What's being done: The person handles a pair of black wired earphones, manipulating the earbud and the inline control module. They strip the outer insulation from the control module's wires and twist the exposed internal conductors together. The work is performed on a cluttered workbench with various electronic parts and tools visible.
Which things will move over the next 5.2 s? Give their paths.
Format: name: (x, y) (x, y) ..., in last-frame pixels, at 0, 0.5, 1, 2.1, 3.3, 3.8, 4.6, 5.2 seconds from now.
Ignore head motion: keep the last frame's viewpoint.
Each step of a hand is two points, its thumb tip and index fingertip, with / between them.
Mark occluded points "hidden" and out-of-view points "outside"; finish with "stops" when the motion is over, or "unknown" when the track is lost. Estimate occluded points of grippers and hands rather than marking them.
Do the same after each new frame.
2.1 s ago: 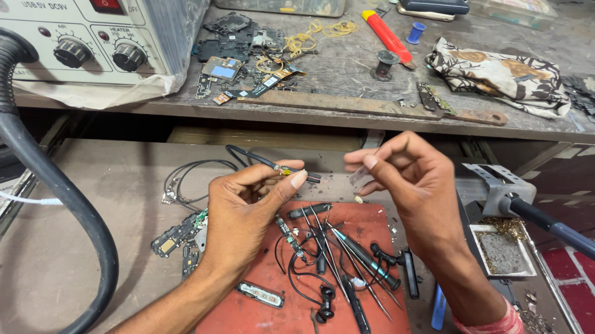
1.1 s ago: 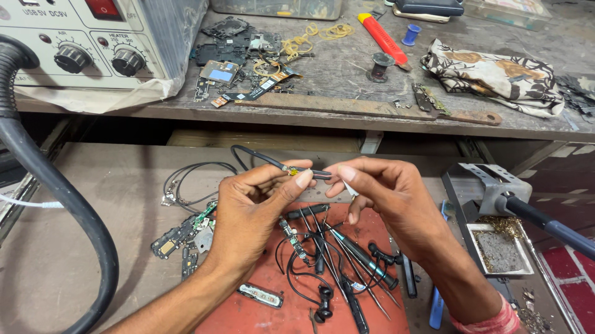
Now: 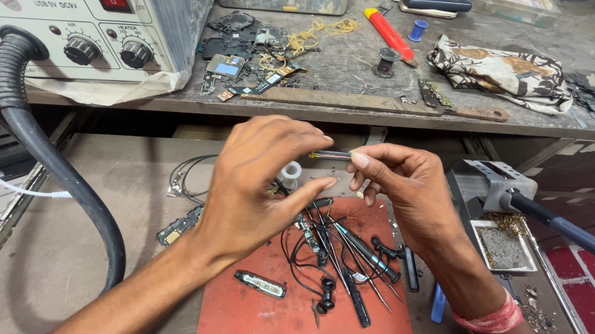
black earphone control module with cable: (321, 155) (326, 144) (333, 120) (334, 131) (329, 129) stops
small razor blade piece: hidden hidden (384, 129) (367, 118) (339, 103) (341, 106) (346, 106) (350, 105)
left hand: (326, 186)/(319, 148) (333, 153)/(332, 134) (340, 126)/(339, 113) (344, 133)/(341, 117) (341, 130)/(337, 113) (337, 129)/(334, 116) stops
right hand: (362, 161)/(352, 160) (375, 150)/(360, 143) (385, 142)/(389, 113) (374, 128)/(374, 111) (350, 114)/(352, 100) (353, 115)/(351, 104) (365, 119)/(368, 119) (362, 116)/(365, 107)

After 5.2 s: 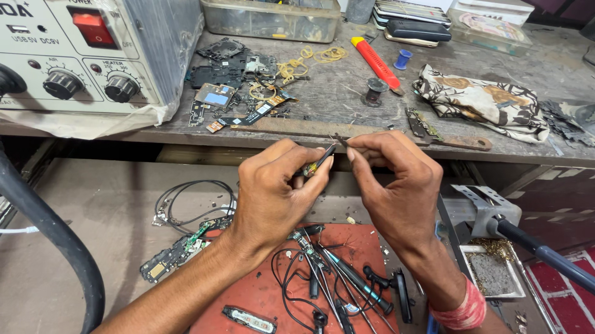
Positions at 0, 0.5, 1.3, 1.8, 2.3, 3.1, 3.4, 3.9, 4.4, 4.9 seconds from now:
black earphone control module with cable: (316, 164) (317, 160) (324, 152) stops
small razor blade piece: (340, 140) (331, 141) (330, 139) (332, 135) (330, 136) (326, 139) (327, 138) (337, 140) (356, 135) (340, 142)
right hand: (352, 151)/(355, 142) (345, 152)/(344, 139) (340, 150)/(341, 138) (342, 147)/(344, 135) (343, 148)/(345, 136) (340, 146)/(337, 136) (342, 143)/(338, 136) (351, 145)/(346, 135) (367, 144)/(370, 135) (348, 146)/(341, 131)

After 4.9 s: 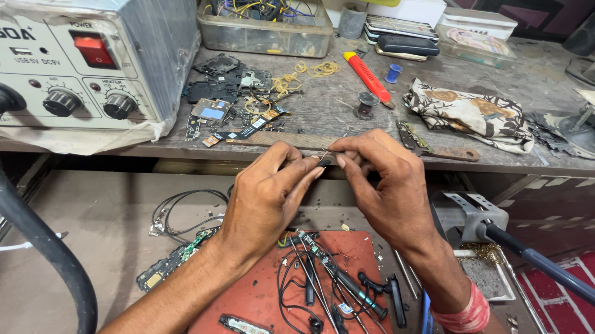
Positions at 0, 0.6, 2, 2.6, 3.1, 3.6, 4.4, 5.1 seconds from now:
small razor blade piece: (333, 154) hidden hidden hidden (326, 149) (318, 149) (313, 149) (309, 151)
right hand: (341, 158)/(334, 143) (335, 158)/(335, 147) (336, 153)/(333, 146) (340, 156)/(340, 148) (340, 158)/(330, 143) (334, 159)/(324, 144) (330, 158)/(320, 145) (329, 157)/(318, 147)

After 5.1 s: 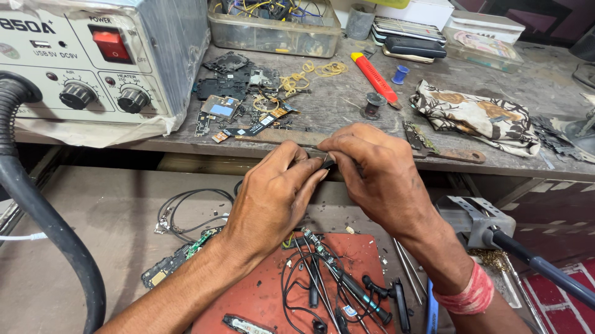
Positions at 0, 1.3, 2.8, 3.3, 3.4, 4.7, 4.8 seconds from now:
black earphone control module with cable: (327, 162) (322, 162) (304, 172) (294, 196) (294, 206) (298, 230) (298, 229)
small razor blade piece: (317, 148) (316, 150) (358, 177) (344, 179) (342, 183) (335, 209) (346, 199)
left hand: (321, 179)/(321, 161) (318, 176)/(315, 164) (318, 181)/(316, 160) (310, 202)/(309, 178) (306, 213)/(306, 187) (306, 234)/(304, 216) (308, 236)/(305, 217)
right hand: (336, 155)/(326, 145) (339, 162)/(326, 150) (365, 168)/(353, 156) (338, 203)/(341, 178) (336, 208)/(340, 182) (339, 218)/(336, 207) (348, 213)/(343, 197)

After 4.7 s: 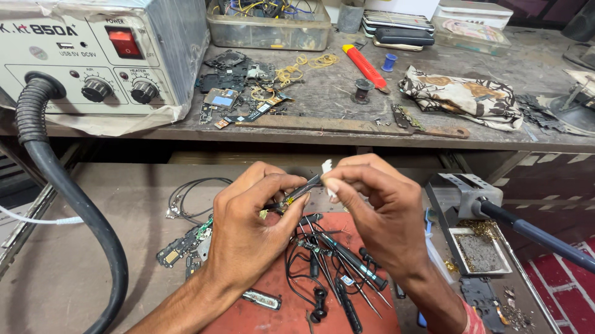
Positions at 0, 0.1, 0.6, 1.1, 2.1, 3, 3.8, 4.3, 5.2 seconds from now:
black earphone control module with cable: (296, 195) (296, 194) (297, 195) (296, 196) (277, 254) (289, 269) stops
small razor blade piece: (328, 176) (338, 167) (323, 178) (322, 180) (361, 214) (361, 234) hidden hidden (454, 186)
black earbud with thin wire: (367, 256) (367, 256) (367, 256) (367, 256) (367, 256) (367, 256) (367, 256) (371, 264) (419, 226)
left hand: (304, 199)/(300, 181) (305, 199)/(301, 182) (304, 200)/(301, 181) (302, 201)/(300, 183) (279, 268)/(281, 237) (309, 246)/(319, 222) (307, 217)/(323, 205) (295, 236)/(317, 210) (366, 203)/(371, 194)
right hand: (333, 184)/(329, 174) (340, 179)/(335, 165) (323, 190)/(326, 180) (325, 191)/(327, 182) (367, 219)/(366, 211) (362, 231)/(356, 227) (376, 255)/(365, 244) (383, 267)/(383, 254) (449, 194)/(455, 183)

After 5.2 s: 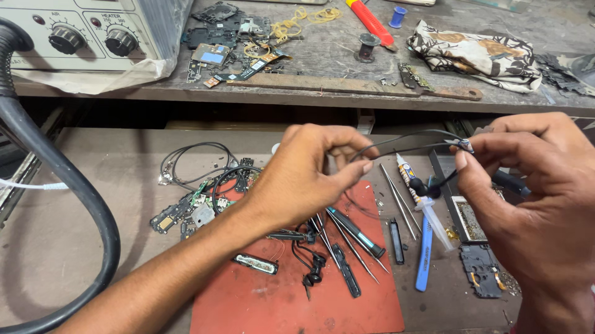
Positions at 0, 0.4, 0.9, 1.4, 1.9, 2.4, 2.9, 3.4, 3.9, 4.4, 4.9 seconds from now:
small razor blade piece: (464, 145) (402, 165) (401, 198) (400, 231) (398, 266) (409, 259) (424, 242) (439, 224) (454, 207) (426, 195) (438, 181)
black earbud with thin wire: (423, 188) (388, 201) (374, 187) (382, 191) (382, 191) (382, 191) (382, 191) hidden hidden hidden hidden
bunch of metal tweezers and black strip: (336, 244) (336, 244) (336, 244) (336, 244) (348, 262) (349, 263) (369, 255) (407, 185) (438, 238) (424, 268) (409, 258)
teal and black precision screwdriver: (355, 232) (355, 232) (355, 232) (355, 232) (355, 232) (366, 251) (362, 251) (354, 250) stops
left hand: (366, 166)/(372, 156) (318, 141)/(319, 127) (330, 150)/(330, 132) (316, 162)/(330, 141) (324, 250)/(355, 241) (325, 238)/(340, 233) (337, 249)/(352, 241) (370, 205)/(390, 187) (389, 223)/(406, 215) (403, 249)/(411, 241) (389, 230)/(403, 219)
right hand: (458, 153)/(466, 141) (406, 175)/(409, 166) (394, 182)/(397, 159) (409, 220)/(399, 211) (395, 261)/(393, 258) (404, 251)/(411, 253) (415, 236)/(419, 237) (427, 221)/(427, 224) (472, 198)/(459, 197) (435, 192)/(432, 182) (436, 191)/(436, 159)

